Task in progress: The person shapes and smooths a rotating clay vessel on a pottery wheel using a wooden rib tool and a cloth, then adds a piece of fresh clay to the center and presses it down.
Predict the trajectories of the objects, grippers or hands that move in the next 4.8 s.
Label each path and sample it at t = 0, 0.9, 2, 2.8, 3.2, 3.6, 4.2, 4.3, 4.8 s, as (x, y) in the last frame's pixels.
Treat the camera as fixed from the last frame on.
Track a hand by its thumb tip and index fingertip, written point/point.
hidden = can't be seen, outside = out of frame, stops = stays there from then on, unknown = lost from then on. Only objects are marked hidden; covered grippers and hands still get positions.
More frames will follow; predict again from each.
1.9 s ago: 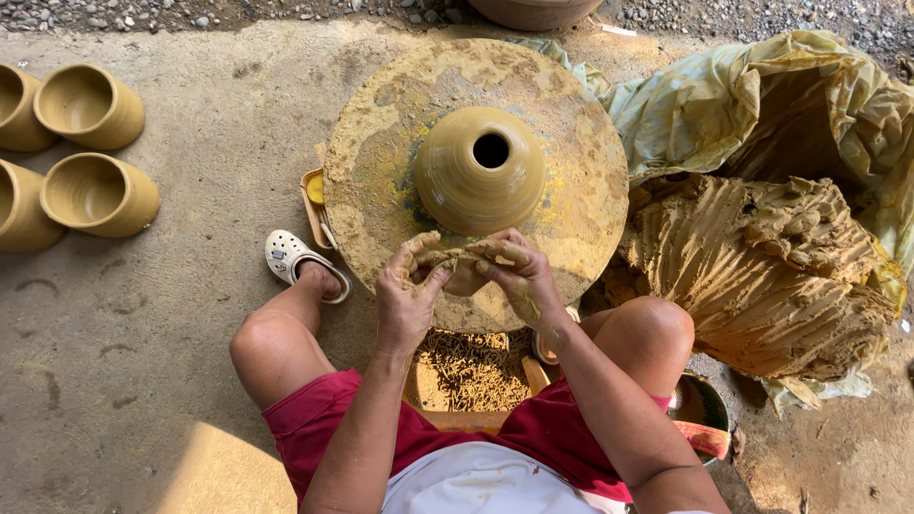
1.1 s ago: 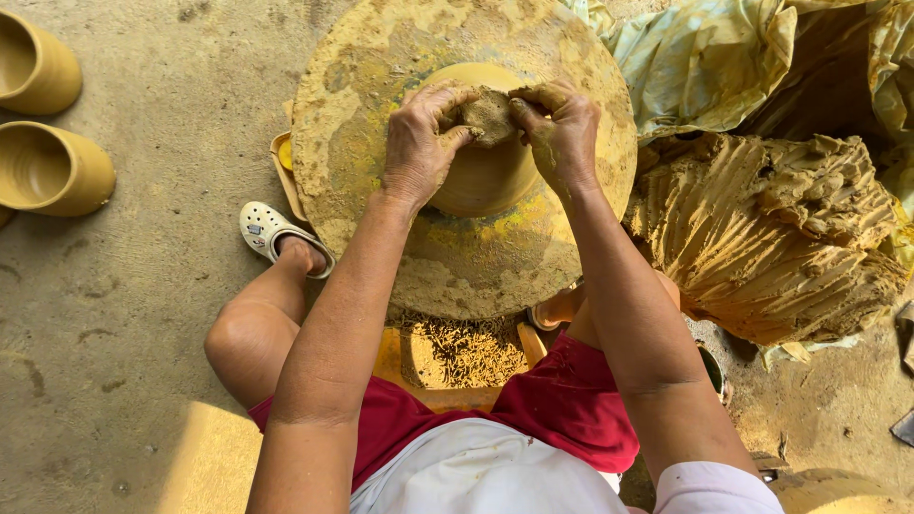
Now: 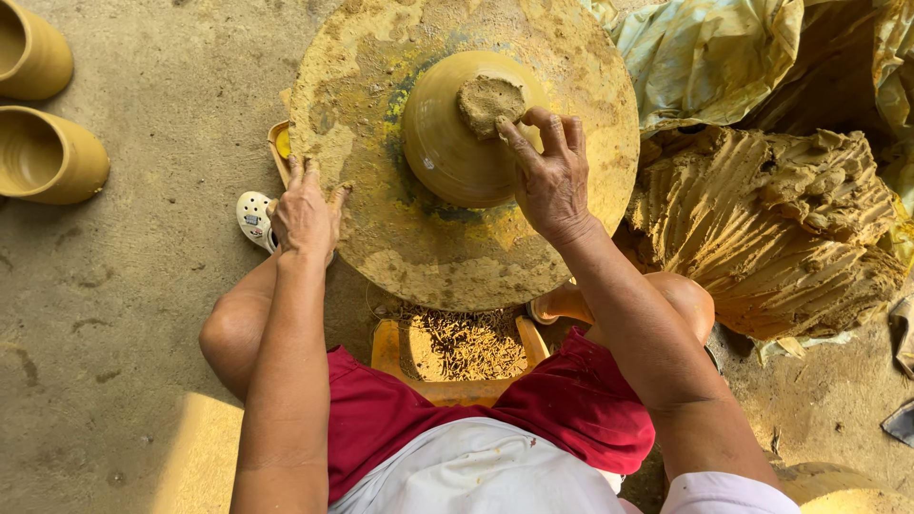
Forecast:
left hand: (344, 196)/(309, 164) (411, 279)/(380, 281) (510, 368)/(498, 324) (509, 377)/(498, 330) stops
right hand: (517, 148)/(504, 127) (513, 155)/(505, 133) (506, 166)/(508, 160) (499, 162)/(496, 147) (503, 157)/(495, 140) (503, 166)/(497, 135) (499, 177)/(504, 167) (499, 172)/(506, 158) (500, 171)/(498, 144)

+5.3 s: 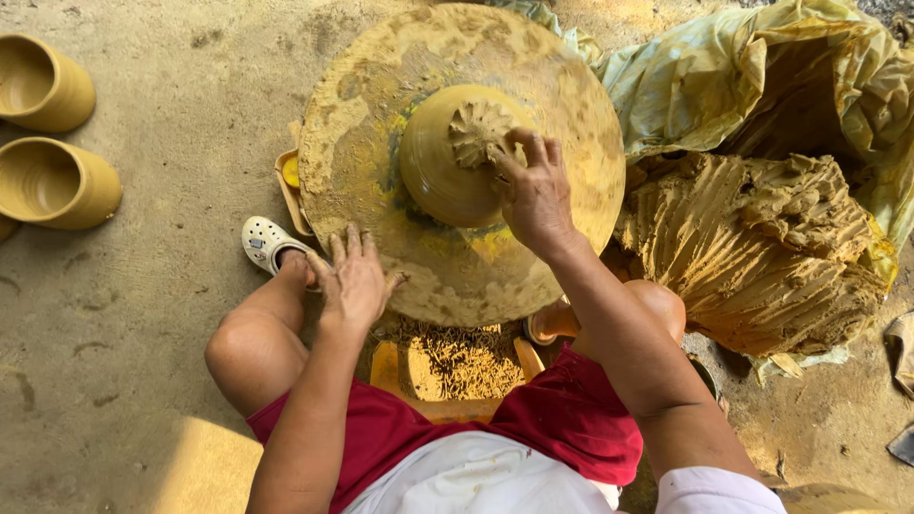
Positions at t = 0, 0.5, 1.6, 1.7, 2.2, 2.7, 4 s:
left hand: (401, 270)/(363, 224) (440, 309)/(429, 270) (492, 338)/(486, 299) (486, 337)/(479, 295) (431, 295)/(418, 247) (431, 293)/(417, 246) (358, 233)/(307, 243)
right hand: (498, 184)/(494, 160) (519, 175)/(519, 170) (521, 174)/(521, 150) (519, 177)/(519, 162) (516, 180)/(519, 170) (507, 183)/(504, 154) (514, 143)/(509, 107)

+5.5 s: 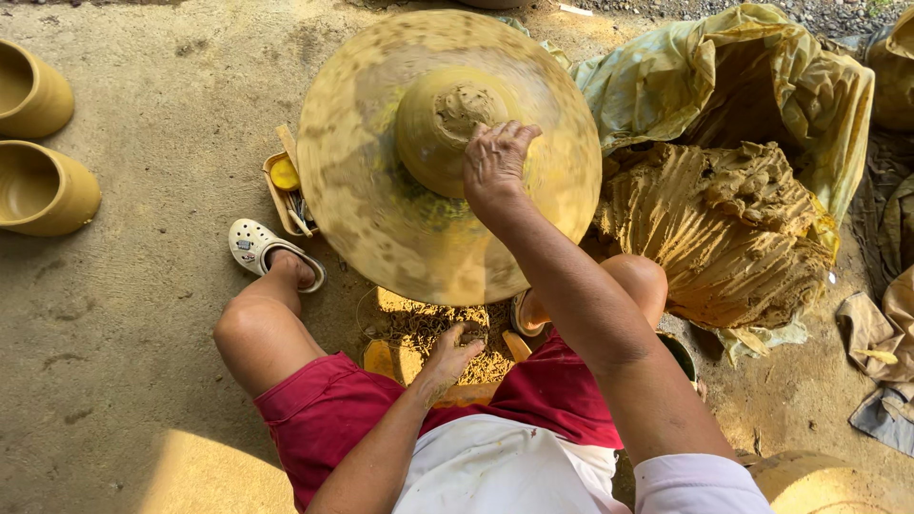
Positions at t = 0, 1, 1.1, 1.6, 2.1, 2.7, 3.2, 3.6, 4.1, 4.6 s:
round pottery wheel: (448, 157) (484, 166) (482, 166) (479, 167) (470, 161) (458, 150) (435, 151) stops
domed clay vessel: (457, 131) (489, 161) (484, 158) (479, 159) (464, 149) (452, 137) (445, 145) (452, 142) (441, 143) (451, 145)
small flat piece of clay: (468, 111) (489, 143) (479, 137) (466, 139) (451, 130) (445, 116) (449, 125) (457, 123) (447, 125) (457, 128)
wooden rib tool: hidden hidden hidden hidden hidden (662, 369) (650, 111) (530, 121) (520, 132) (520, 129)
left hand: (482, 344)/(473, 326) (438, 344)/(436, 315) (441, 347)/(438, 317) (446, 361)/(437, 332) (451, 370)/(445, 337) (435, 318)/(435, 296) (364, 256)/(356, 259) (479, 353)/(478, 341) (483, 356)/(481, 341) (290, 134)/(273, 134)
right hand: (485, 153)/(497, 134) (854, 251)/(864, 257) (808, 279)/(822, 288) (621, 364)/(619, 366) (626, 363)/(632, 357) (681, 377)/(687, 368) (644, 144)/(670, 121) (528, 138)/(523, 107) (528, 133)/(521, 120) (524, 149)/(521, 119)

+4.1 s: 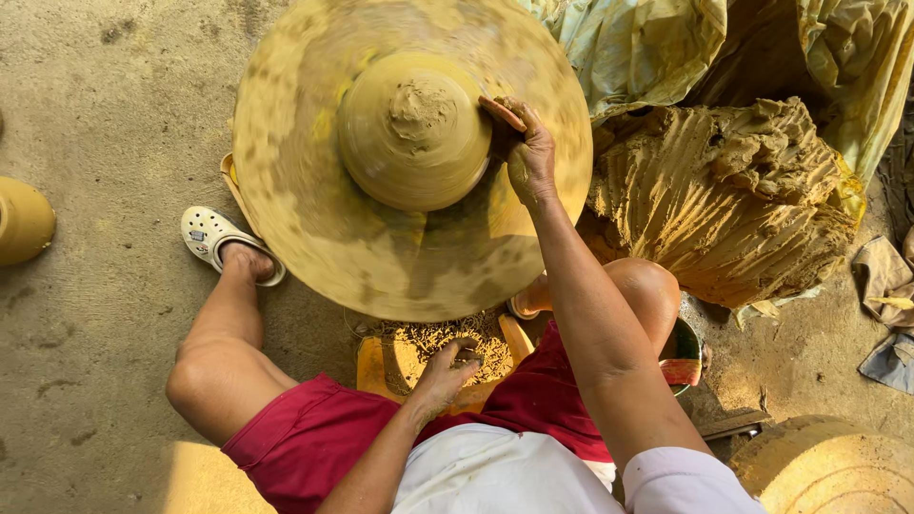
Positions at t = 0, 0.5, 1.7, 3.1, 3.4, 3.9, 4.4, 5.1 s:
wooden rib tool: (504, 116) (504, 115) (475, 104) (454, 104) (451, 102) (445, 108) (446, 109) (436, 111)
left hand: (478, 365)/(477, 347) (233, 150)/(215, 150) (478, 366)/(474, 345) (479, 366)/(470, 343) (479, 366)/(470, 343) (285, 179)/(285, 173) (486, 361)/(475, 345) (361, 297)/(299, 301)
right hand: (513, 117)/(504, 102) (510, 138)/(504, 104) (488, 120)/(483, 98) (484, 124)/(465, 97) (478, 118)/(461, 98) (476, 120)/(457, 101) (477, 117)/(461, 103) (462, 116)/(454, 105)

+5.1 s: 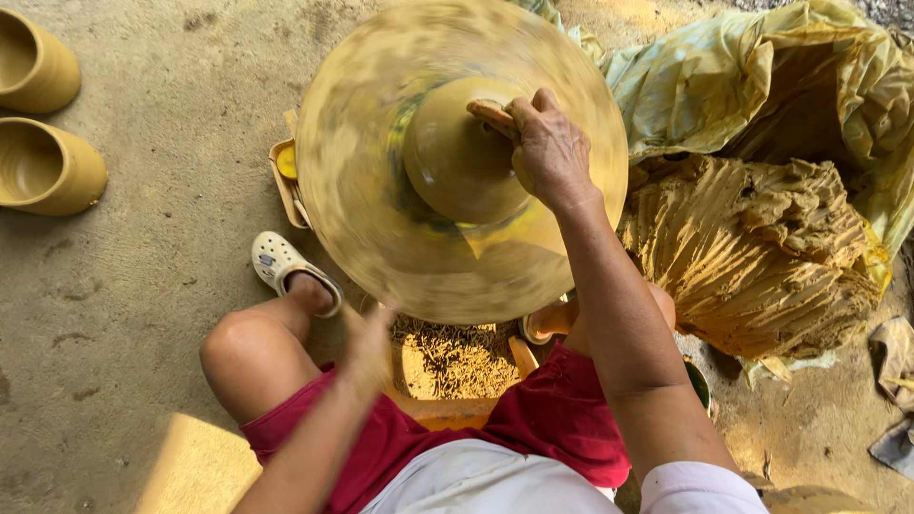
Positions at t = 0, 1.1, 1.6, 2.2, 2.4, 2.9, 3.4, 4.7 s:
domed clay vessel: (471, 150) (471, 144) (469, 130) (474, 143) (475, 138) (467, 140) (473, 138) (470, 133)
wooden rib tool: (494, 117) (486, 125) (477, 132) (527, 120) (526, 123) (516, 127) (519, 125) (499, 126)
left hand: (390, 287)/(326, 283) (337, 151)/(275, 125) (343, 147)/(283, 116) (354, 146)/(295, 116) stops
right hand: (519, 125)/(512, 114) (513, 137)/(504, 120) (506, 141)/(502, 128) (540, 128)/(532, 106) (539, 132)/(531, 107) (533, 137)/(523, 112) (537, 138)/(528, 111) (521, 137)/(506, 109)

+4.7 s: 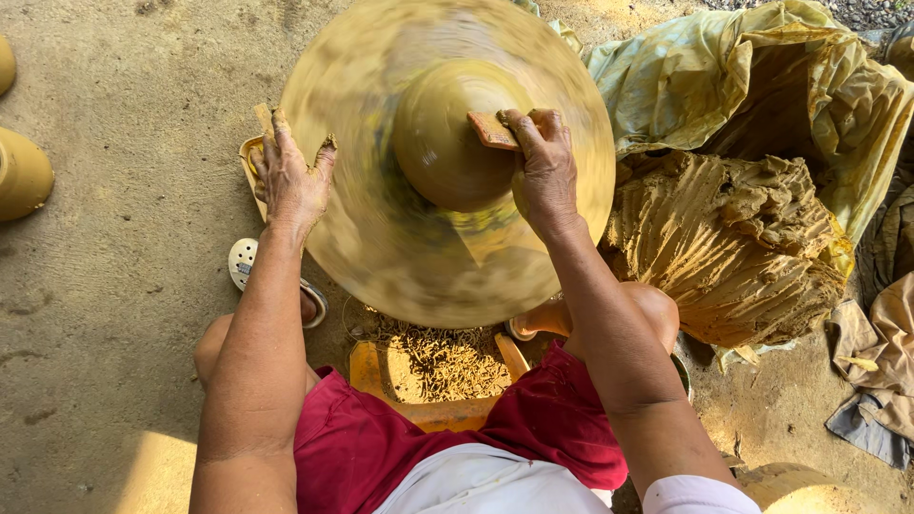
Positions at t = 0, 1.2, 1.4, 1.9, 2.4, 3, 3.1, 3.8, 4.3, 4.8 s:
wooden rib tool: (497, 130) (479, 110) (480, 135) (491, 152) (463, 193) (514, 140) (511, 141) (506, 145) stops
left hand: (338, 147)/(272, 111) (332, 142)/(265, 103) (331, 141)/(264, 102) (336, 143)/(267, 105) (334, 138)/(265, 102) (333, 139)/(265, 101) (334, 141)/(265, 103) (304, 150)/(236, 126) (376, 274)/(335, 285) (476, 365)/(475, 355)
right hand: (519, 142)/(504, 113) (515, 126)/(487, 92) (516, 159)/(487, 115) (520, 176)/(498, 133) (499, 182)/(477, 165) (535, 153)/(523, 120) (532, 155)/(521, 121) (527, 160)/(514, 127) (527, 168)/(515, 131) (532, 174)/(523, 136)

